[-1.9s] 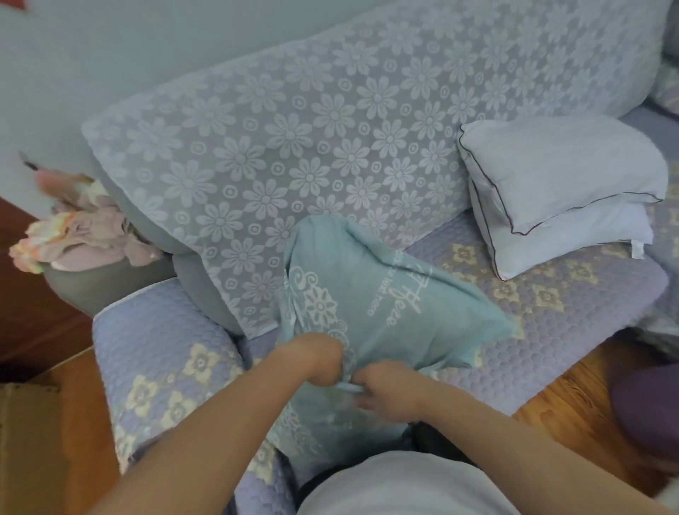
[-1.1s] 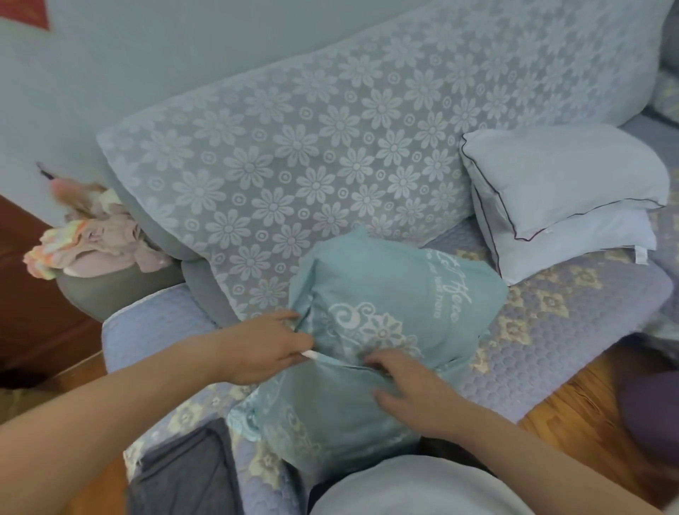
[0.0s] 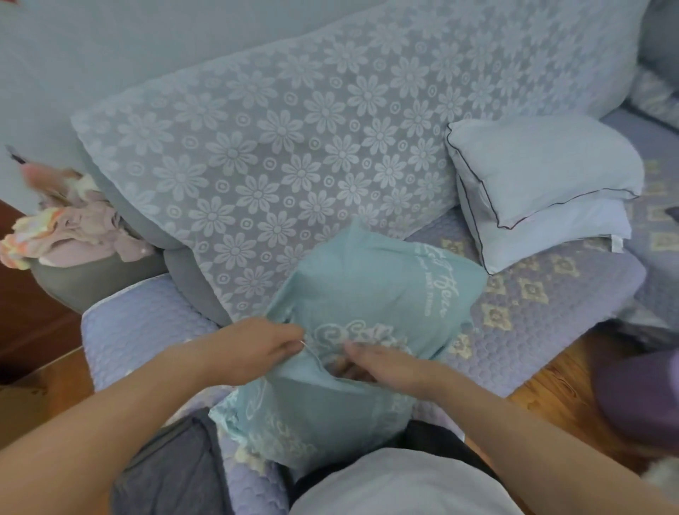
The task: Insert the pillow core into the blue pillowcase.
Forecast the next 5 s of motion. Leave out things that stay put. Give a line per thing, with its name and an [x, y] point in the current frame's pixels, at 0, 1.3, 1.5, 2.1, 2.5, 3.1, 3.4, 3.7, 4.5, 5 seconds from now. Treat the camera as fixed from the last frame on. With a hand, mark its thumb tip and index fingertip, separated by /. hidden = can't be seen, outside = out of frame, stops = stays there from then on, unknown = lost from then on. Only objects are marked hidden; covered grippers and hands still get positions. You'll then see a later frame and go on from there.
pillow in blue patterned pillowcase: [355, 331] [363, 351] [353, 356] [405, 310] [416, 296] [405, 311] [406, 321] [399, 328] [387, 359] [413, 354]
left hand: [304, 347]/[287, 352] [300, 342]/[301, 343] [293, 357]/[283, 352] [362, 226]/[364, 229] [425, 311]/[410, 291] [437, 324]/[424, 309] [336, 358]/[308, 368] [329, 343]/[316, 366] [337, 354]/[337, 351] [410, 308]/[398, 310]
right hand: [337, 353]/[335, 376] [414, 381]/[417, 385] [388, 405]/[391, 401] [465, 312]/[476, 315] [429, 295]/[420, 284] [411, 286]/[400, 275] [422, 272]/[422, 253] [433, 272]/[453, 270] [437, 310]/[446, 306] [497, 231]/[499, 239]

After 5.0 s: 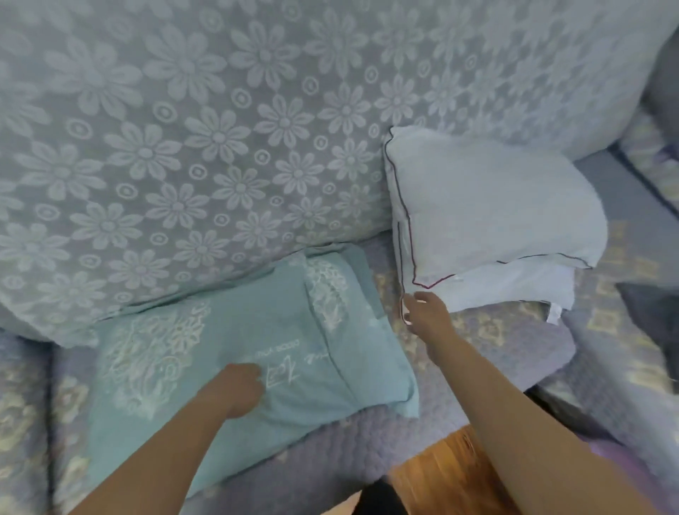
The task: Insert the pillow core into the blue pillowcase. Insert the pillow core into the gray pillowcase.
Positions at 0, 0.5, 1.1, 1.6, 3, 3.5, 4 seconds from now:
white pillow with red piping: [491, 204] [509, 188] [286, 290] [195, 364] [146, 329] stops
gray zippered pillowcase: outside outside outside outside outside outside [205, 418]
left hand: [261, 379]/[255, 371] [388, 299]/[390, 301] [114, 348]/[99, 344] outside outside unknown
right hand: [403, 294]/[408, 300] [521, 176]/[529, 183] [378, 372]/[365, 333] [106, 482]/[121, 425] outside unknown

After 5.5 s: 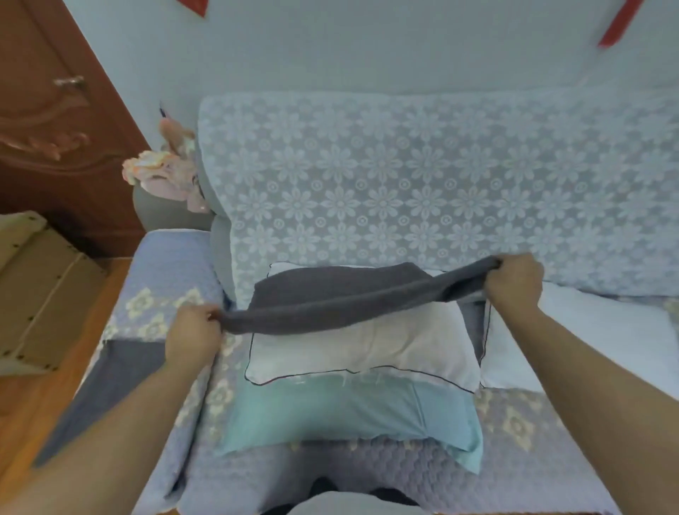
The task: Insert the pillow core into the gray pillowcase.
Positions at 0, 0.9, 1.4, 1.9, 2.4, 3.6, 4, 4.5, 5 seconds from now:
gray zippered pillowcase: [350, 297] [355, 367] [355, 355] [383, 372] [383, 369] [370, 424] [372, 429] [362, 476] [340, 488]
left hand: [206, 326]/[224, 324] [238, 412]/[245, 413] [281, 376]/[288, 378] [362, 346]/[362, 345] [321, 352]/[327, 339] [364, 374]/[369, 375] [317, 377]/[323, 379] [332, 468]/[333, 474] [313, 460]/[316, 457]
right hand: [501, 279]/[489, 269] [469, 395]/[475, 396] [423, 304]/[420, 302] [463, 358]/[468, 356] [468, 348]/[470, 338] [368, 365]/[374, 372] [408, 366]/[414, 378] [398, 474]/[389, 431] [349, 446]/[357, 455]

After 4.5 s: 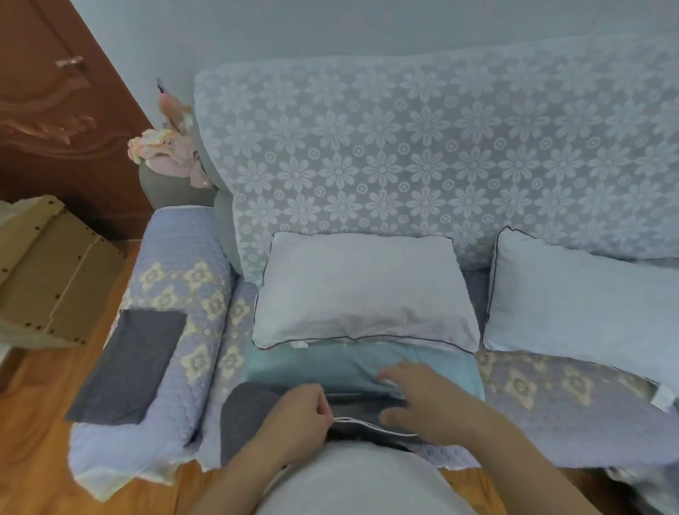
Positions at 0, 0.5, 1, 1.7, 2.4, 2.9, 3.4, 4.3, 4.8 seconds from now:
gray zippered pillowcase: [345, 414] [327, 424] [307, 393] [296, 381] [327, 373] [330, 346] [332, 318] [313, 329] [317, 342]
left hand: [323, 413]/[324, 418] [306, 407]/[308, 404] [213, 341]/[218, 344] [281, 341]/[283, 347] [307, 329]/[310, 345] [336, 297]/[319, 298] [320, 278]/[306, 296] [263, 263]/[282, 268] [304, 296]/[301, 288]
right hand: [383, 416]/[378, 380] [338, 393]/[347, 402] [373, 402]/[385, 411] [294, 357]/[297, 356] [325, 323]/[322, 333] [343, 243]/[334, 250] [439, 197]/[409, 171] [334, 234]/[314, 231] [343, 274]/[342, 272]

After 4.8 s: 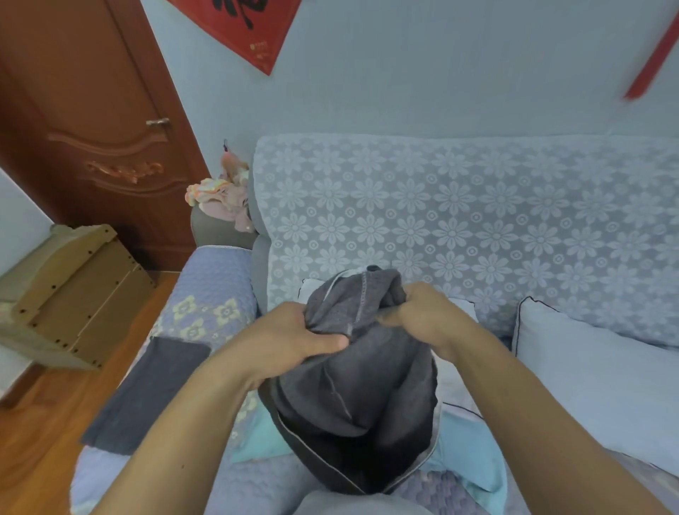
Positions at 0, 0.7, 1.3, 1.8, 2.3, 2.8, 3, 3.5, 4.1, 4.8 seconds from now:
white pillow with red piping: [451, 382] [451, 382] [451, 382] [451, 382] [347, 306] [385, 292] [376, 288] [376, 329] [335, 388] [328, 352]
gray zippered pillowcase: [355, 382] [342, 394] [274, 367] [209, 347] [225, 359] [246, 361] [247, 365] [254, 373] [245, 376] [229, 376]
left hand: [350, 337]/[345, 330] [322, 359]/[324, 354] [245, 361]/[273, 352] [194, 314]/[209, 315] [208, 324]/[216, 323] [228, 327]/[238, 326] [227, 331]/[236, 331] [240, 349]/[243, 347] [243, 357]/[248, 358] [219, 355]/[225, 356]
right hand: [381, 323]/[381, 321] [349, 334]/[340, 337] [275, 315]/[276, 322] [271, 354]/[285, 352] [331, 351]/[333, 312] [352, 356]/[358, 330] [331, 346]/[331, 332] [370, 292]/[394, 283] [367, 328]/[366, 334] [343, 305]/[348, 316]

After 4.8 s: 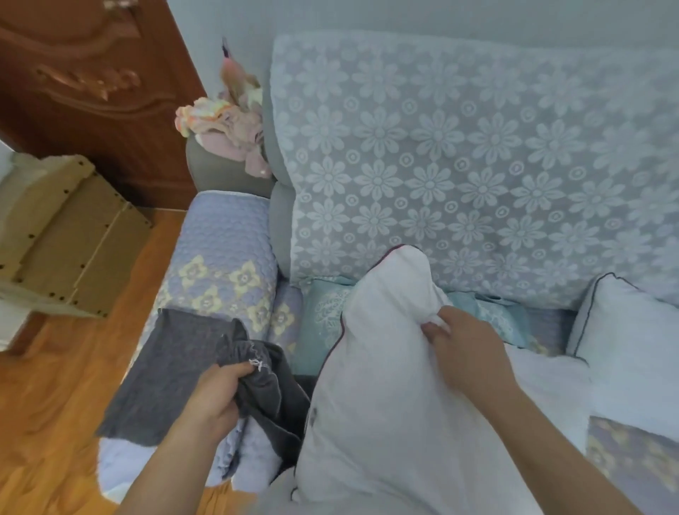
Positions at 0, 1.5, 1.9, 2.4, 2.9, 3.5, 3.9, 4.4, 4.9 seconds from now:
white pillow with red piping: [424, 404] [485, 346] [456, 382] [482, 344] [528, 357] [519, 352] [508, 360] [506, 369] [500, 371]
gray zippered pillowcase: [271, 393] [281, 385] [276, 350] [309, 309] [345, 314] [348, 318] [376, 322] [394, 332] [408, 320]
left hand: [255, 368]/[262, 365] [274, 318]/[275, 304] [276, 271]/[281, 248] [341, 293]/[332, 253] [342, 291]/[372, 265] [388, 277]/[395, 260] [402, 282]/[430, 250] [411, 291]/[427, 257] [402, 286]/[440, 270]
right hand: [430, 321]/[437, 336] [466, 280]/[422, 279] [427, 333]/[370, 337] [479, 259]/[441, 244] [460, 279]/[429, 262] [422, 270]/[396, 262] [409, 250]/[409, 240] [441, 268]/[418, 242] [506, 212]/[478, 213]

